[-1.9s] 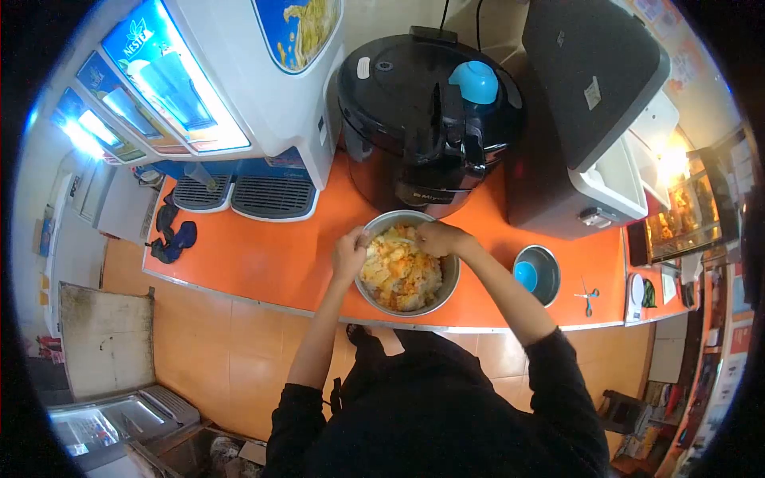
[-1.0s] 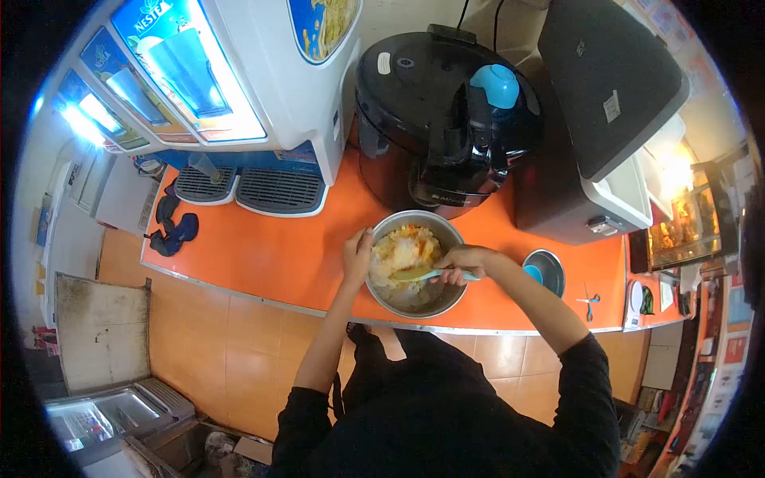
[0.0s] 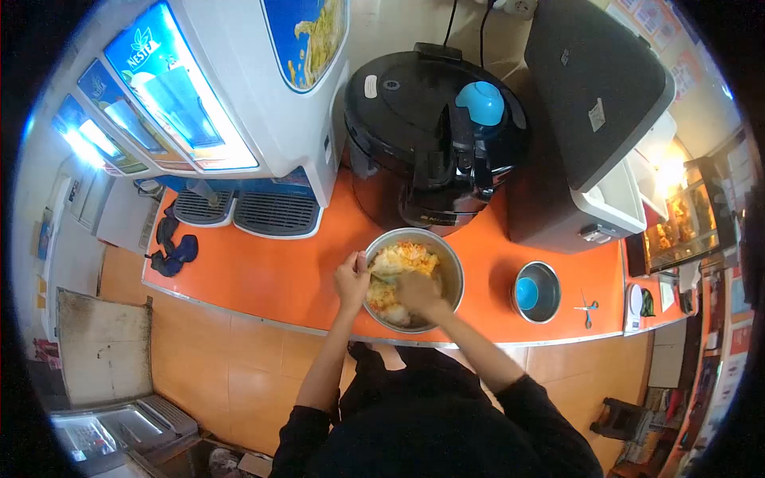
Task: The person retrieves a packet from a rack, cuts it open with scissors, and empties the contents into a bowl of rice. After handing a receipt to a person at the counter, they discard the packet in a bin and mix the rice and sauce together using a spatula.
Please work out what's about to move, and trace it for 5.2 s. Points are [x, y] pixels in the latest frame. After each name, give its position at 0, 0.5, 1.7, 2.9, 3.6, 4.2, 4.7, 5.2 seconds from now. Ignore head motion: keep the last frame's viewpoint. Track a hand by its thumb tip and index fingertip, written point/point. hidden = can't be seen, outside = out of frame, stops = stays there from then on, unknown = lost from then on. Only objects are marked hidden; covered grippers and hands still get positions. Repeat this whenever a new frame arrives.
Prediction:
green spatula: [387, 278] [387, 275] [390, 274] [385, 281] [380, 298] [385, 278] [404, 262] [390, 312]
right hand: [402, 290]/[405, 288] [395, 288]/[404, 285] [401, 290]/[406, 288] [404, 287]/[410, 284] [391, 301]/[396, 298] [392, 295]/[396, 291] [408, 276]/[407, 278] [399, 311]/[404, 306]

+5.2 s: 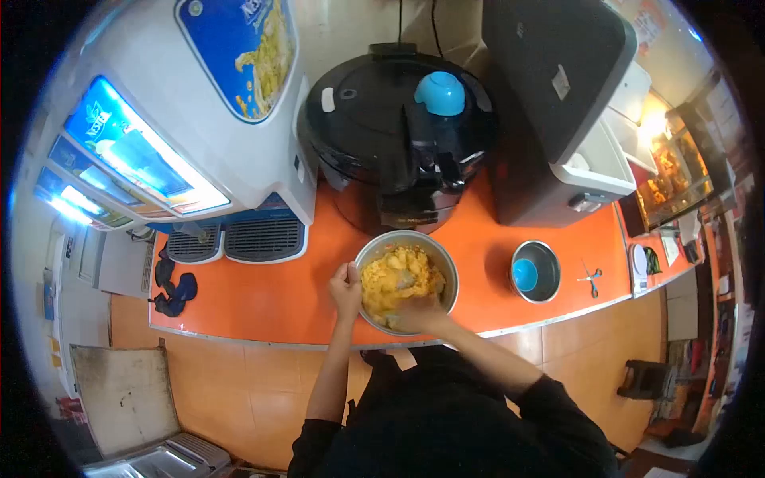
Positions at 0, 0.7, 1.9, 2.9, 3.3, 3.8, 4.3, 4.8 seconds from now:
tall dark gray plastic stool: hidden [649, 380] [649, 380] [649, 380] [667, 375] [706, 334] hidden hidden
left hand: [352, 265]/[356, 270] [355, 266]/[357, 268] [648, 311]/[639, 317] unknown
right hand: [396, 315]/[401, 309] [393, 300]/[398, 295] [542, 435]/[543, 435] unknown

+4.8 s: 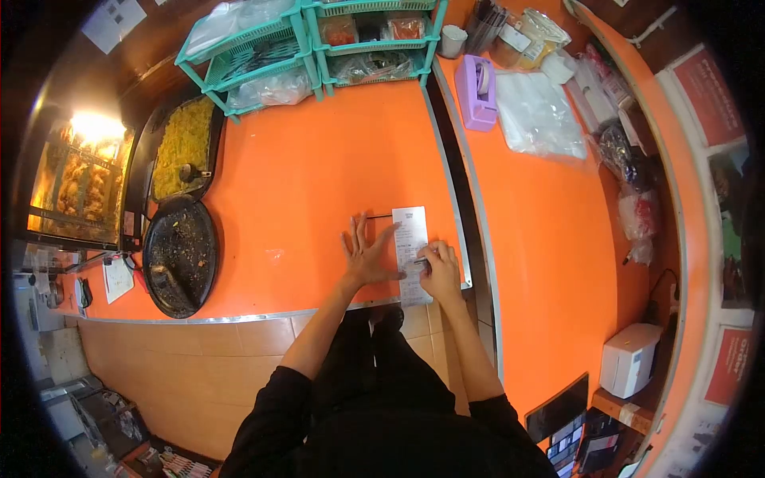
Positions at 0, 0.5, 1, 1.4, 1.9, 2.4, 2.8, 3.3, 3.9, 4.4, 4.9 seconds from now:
long white paper receipt: [412, 255] [412, 255] [412, 255] [412, 256] [412, 221] [493, 187] [632, 243] [698, 291] [695, 268] [694, 269] [701, 277]
left hand: [401, 280]/[394, 226] [400, 278]/[394, 225] [400, 277]/[393, 225] [407, 280]/[399, 238] [405, 265]/[401, 250] [454, 217]/[456, 204] [573, 196]/[574, 179] [701, 237]/[703, 235] [699, 238]/[699, 221] [698, 230]/[698, 212] [698, 231]/[701, 212]
right hand: [429, 270]/[423, 258] [423, 225]/[429, 201] [421, 218]/[426, 207] [408, 216]/[410, 207] [427, 184]/[431, 180] [562, 176]/[567, 172] [691, 305]/[700, 299] [697, 351]/[696, 346] [697, 325]/[698, 321] stops

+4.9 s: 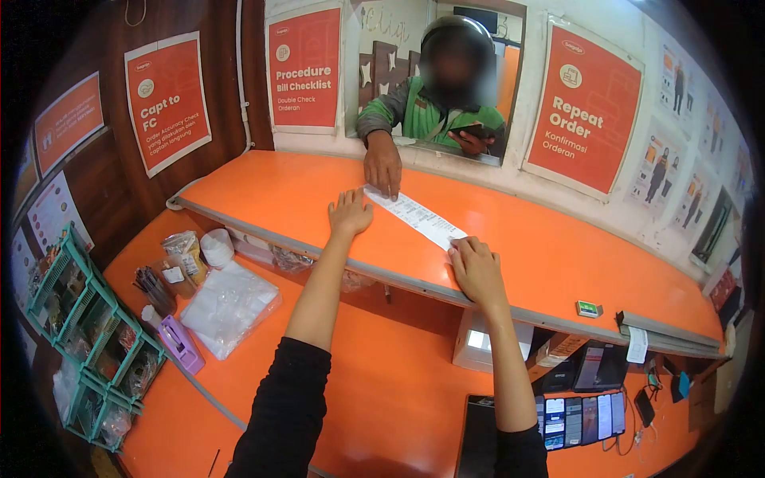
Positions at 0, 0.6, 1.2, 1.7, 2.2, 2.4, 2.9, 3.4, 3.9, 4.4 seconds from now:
left hand: [368, 205]/[357, 188] [310, 363]/[305, 351] outside/[208, 473] outside unknown
right hand: [455, 252]/[457, 246] [466, 272]/[466, 272] [243, 467]/[231, 459] outside unknown

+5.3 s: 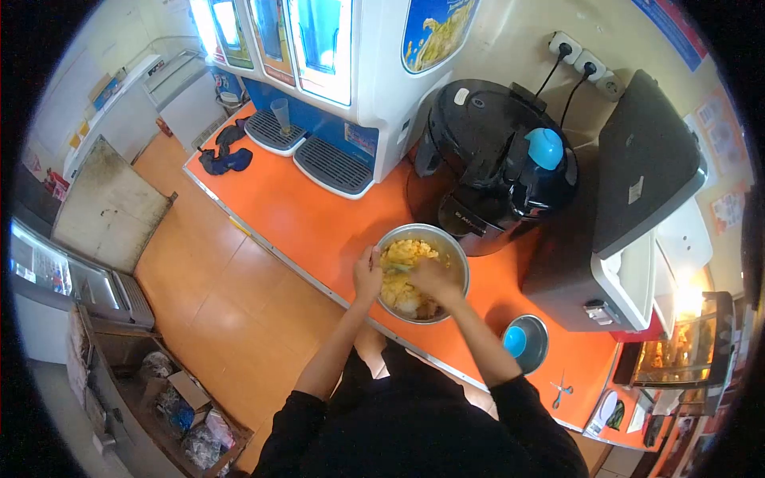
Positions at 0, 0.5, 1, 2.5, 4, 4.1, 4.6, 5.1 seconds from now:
green spatula: [399, 269] [398, 275] [404, 269] [403, 274] [416, 263] [394, 287] [405, 291] [449, 264]
left hand: [376, 249]/[378, 251] [375, 249]/[378, 250] [374, 248]/[378, 250] [374, 251]/[378, 253] [374, 246]/[378, 251] [375, 248]/[378, 252] [380, 264]/[384, 269] [387, 282]/[391, 285]
right hand: [408, 282]/[415, 279] [409, 285]/[413, 283] [412, 274]/[422, 275] [406, 280]/[412, 279] [413, 273]/[418, 274] [403, 280]/[414, 279] [408, 297]/[411, 290] [439, 286]/[439, 280]

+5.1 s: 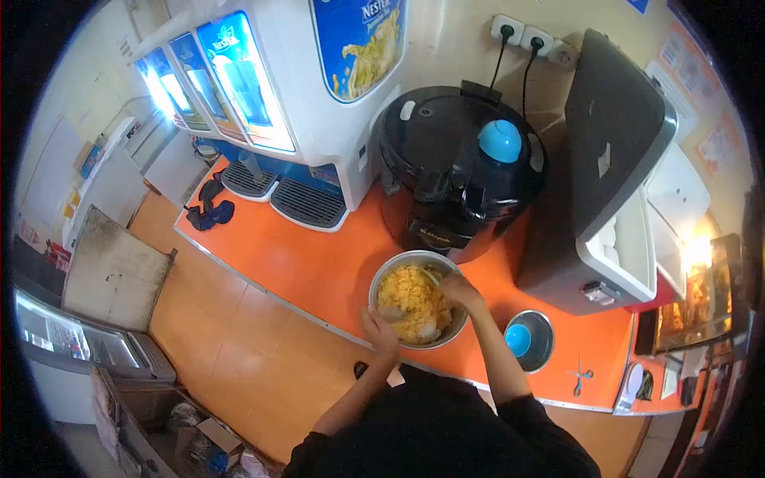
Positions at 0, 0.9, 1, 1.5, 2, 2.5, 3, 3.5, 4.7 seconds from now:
metal pot of rice: [418, 299] [432, 305] [433, 307] [450, 314] [451, 316] [451, 316] [450, 315] [455, 313] [465, 310]
green spatula: [433, 277] [416, 297] [409, 318] [418, 329] [427, 322] [422, 324] [431, 314] [443, 329] [448, 330]
left hand: [372, 307]/[377, 309] [389, 280]/[396, 285] [387, 292]/[395, 296] [404, 321]/[403, 320] [418, 275]/[422, 282] [418, 275]/[418, 285] [416, 276]/[416, 284] [413, 287]/[414, 291] [439, 267]/[438, 262]
right hand: [426, 301]/[426, 295] [420, 318]/[424, 315] [414, 329]/[420, 328] [426, 340]/[432, 337] [439, 333]/[446, 329] [432, 336]/[438, 333] [431, 334]/[438, 331] [456, 336]/[456, 336] [457, 326]/[463, 329]

